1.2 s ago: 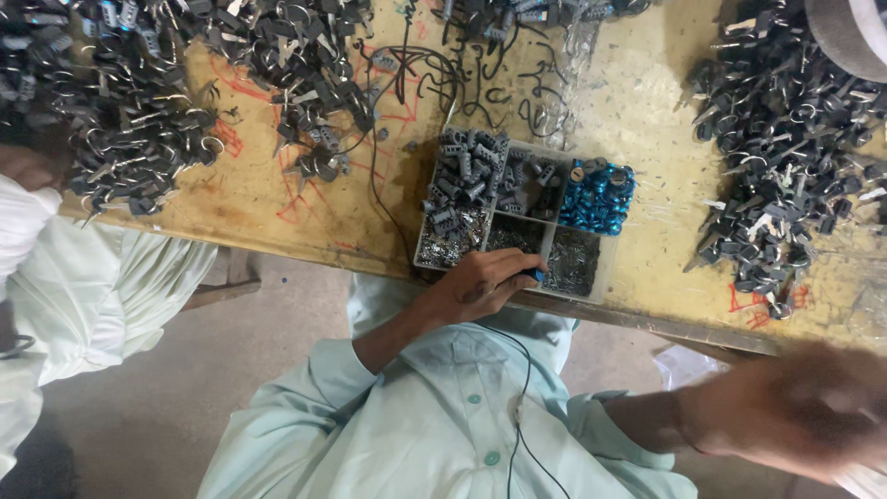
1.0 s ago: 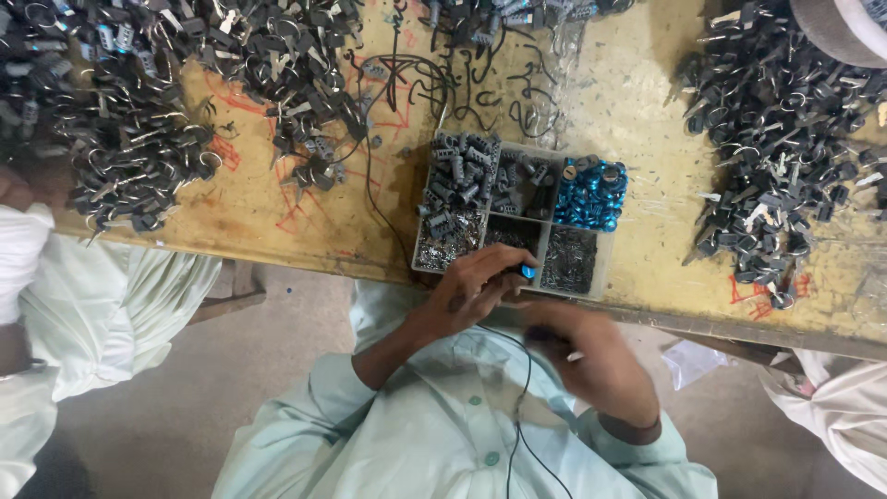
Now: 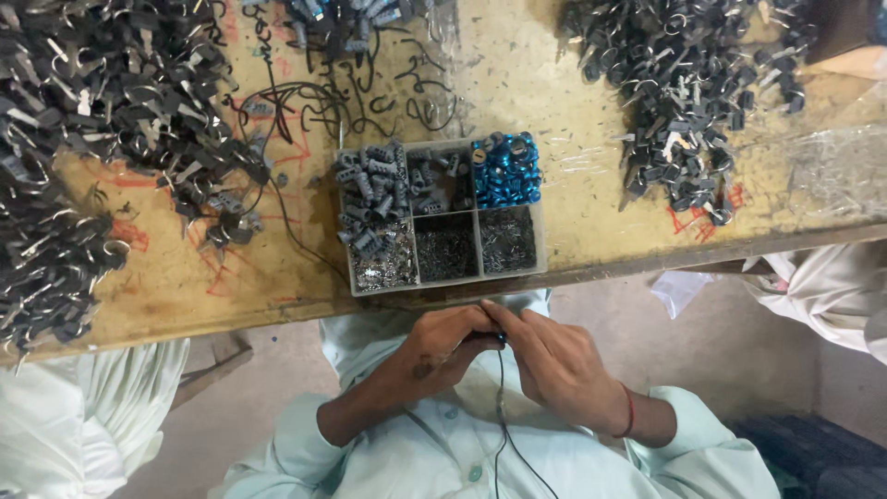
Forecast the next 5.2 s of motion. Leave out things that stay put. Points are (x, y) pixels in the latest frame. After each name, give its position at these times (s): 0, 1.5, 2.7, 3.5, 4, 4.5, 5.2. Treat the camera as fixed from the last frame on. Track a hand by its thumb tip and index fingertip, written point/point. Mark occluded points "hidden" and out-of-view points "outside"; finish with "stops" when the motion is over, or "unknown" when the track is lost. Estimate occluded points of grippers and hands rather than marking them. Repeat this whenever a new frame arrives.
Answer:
grey lock cylinder with blue cap: (499, 338) hidden hidden (608, 167) stops
left hand: (494, 341)/(497, 326) (474, 283)/(479, 270) (465, 293)/(470, 273) (405, 282)/(403, 268) (399, 265)/(402, 248) (429, 244)/(429, 235) (459, 245)/(457, 223)
right hand: (518, 337)/(495, 294) outside unknown

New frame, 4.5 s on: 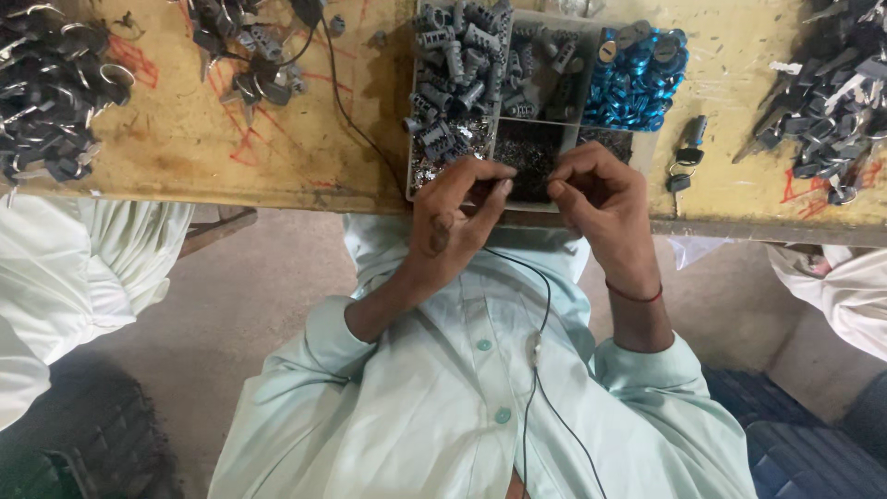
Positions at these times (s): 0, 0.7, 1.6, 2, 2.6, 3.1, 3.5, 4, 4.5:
left hand: (502, 184)/(504, 173) (541, 197)/(546, 173) (548, 225)/(548, 215) (564, 238)/(564, 226) (575, 211)/(575, 203) (571, 226)/(570, 218) (578, 230)/(574, 222) (578, 225)/(575, 216) (588, 211)/(592, 203)
right hand: (550, 188)/(556, 184) (567, 198)/(560, 200) (605, 191)/(616, 182) (620, 178)/(635, 170) (614, 198)/(622, 190) (637, 184)/(643, 179) (625, 191)/(635, 182) (622, 183)/(633, 175) (605, 222)/(614, 216)

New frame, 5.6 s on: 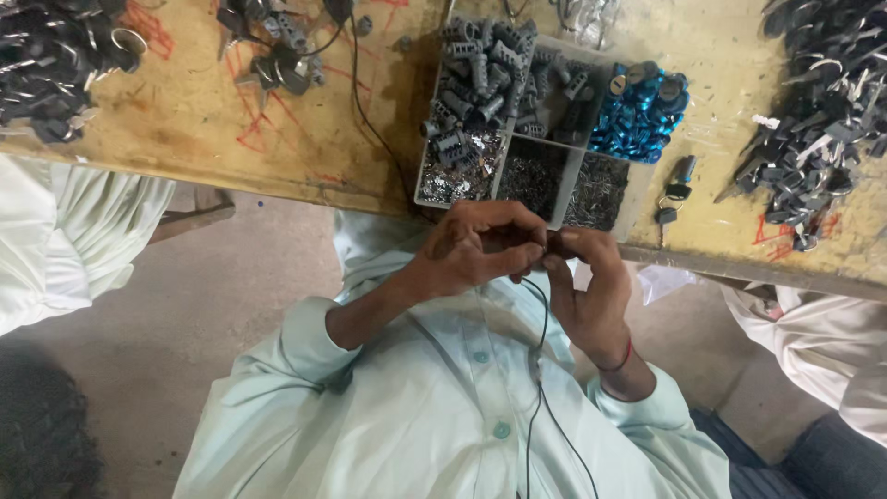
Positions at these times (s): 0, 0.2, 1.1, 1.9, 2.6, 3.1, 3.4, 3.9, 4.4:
grey lock cylinder with blue cap: hidden hidden hidden (559, 258) (556, 259) (561, 236) (583, 254) (588, 256) (593, 258)
left hand: (533, 254)/(540, 242) (519, 267)/(530, 256) (532, 263)/(538, 253) (552, 270)/(543, 266) (561, 264)/(569, 246) (547, 263)/(571, 247) (561, 279)/(581, 264) (572, 281)/(594, 264) (591, 261)/(609, 245)
right hand: (552, 254)/(562, 242) (537, 262)/(542, 248) (568, 190)/(563, 178) (585, 269)/(570, 251) (629, 195)/(636, 177) (654, 202)/(644, 184) (605, 248)/(611, 246) (592, 267)/(601, 254) (703, 236)/(734, 222)

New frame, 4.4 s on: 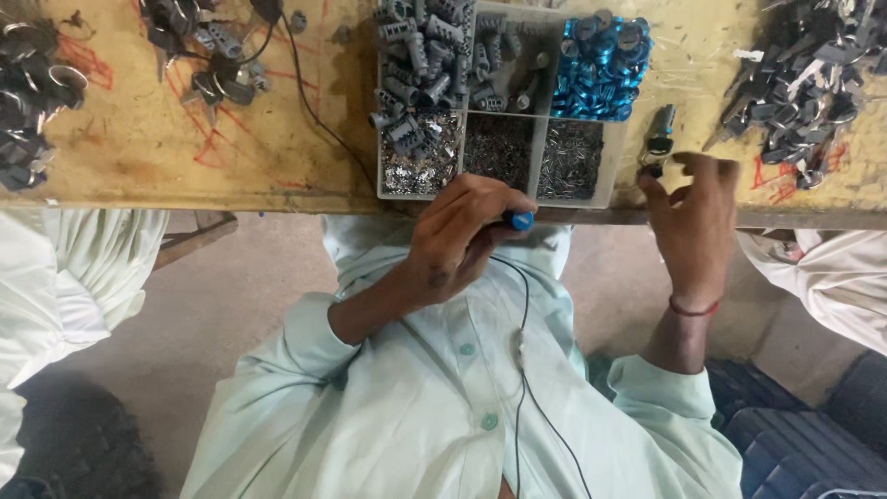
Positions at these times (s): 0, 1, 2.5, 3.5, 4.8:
grey lock cylinder with blue cap: (664, 121) (510, 173) hidden hidden hidden
pair of black-headed keys on a ring: (656, 157) (540, 217) hidden hidden hidden
left hand: (521, 222)/(524, 203) (519, 248)/(528, 217) (434, 189)/(427, 185) (512, 196)/(527, 176) (570, 172)/(579, 156)
right hand: (655, 180)/(683, 162) (514, 274)/(547, 209) (513, 178)/(515, 170) (540, 176)/(529, 178) (604, 152)/(613, 157)

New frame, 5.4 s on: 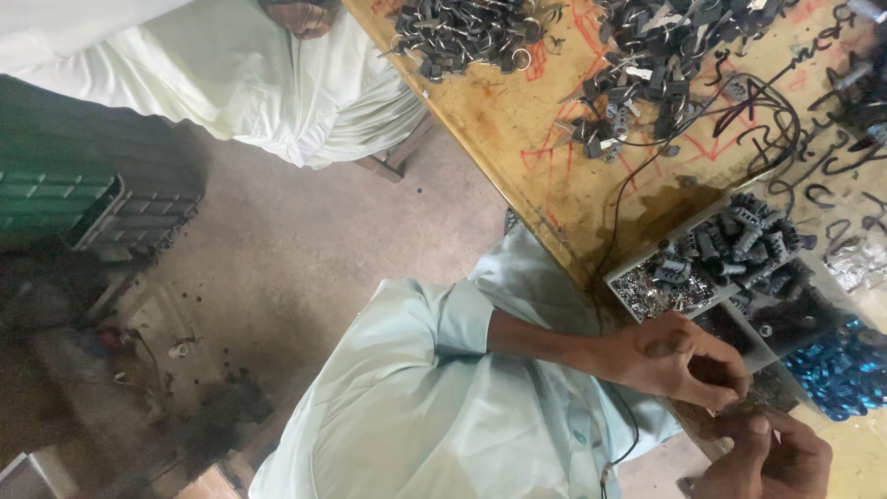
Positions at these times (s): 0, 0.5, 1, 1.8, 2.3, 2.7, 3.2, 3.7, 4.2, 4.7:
left hand: (730, 406)/(730, 400) (736, 419)/(733, 425) (742, 414)/(743, 407) (760, 422)/(768, 430) (796, 431)/(794, 431) (785, 434)/(788, 437) (775, 437)/(775, 440) (730, 429)/(730, 418) (690, 384)/(688, 389) (695, 352)/(700, 358)
right hand: (752, 425)/(750, 429) (755, 427)/(749, 430) (756, 431)/(768, 426) (766, 448)/(761, 435) (782, 445)/(808, 444) (776, 448)/(794, 442) (753, 447)/(791, 446) (725, 441)/(739, 439) (798, 321)/(807, 305) (809, 416)/(814, 405)

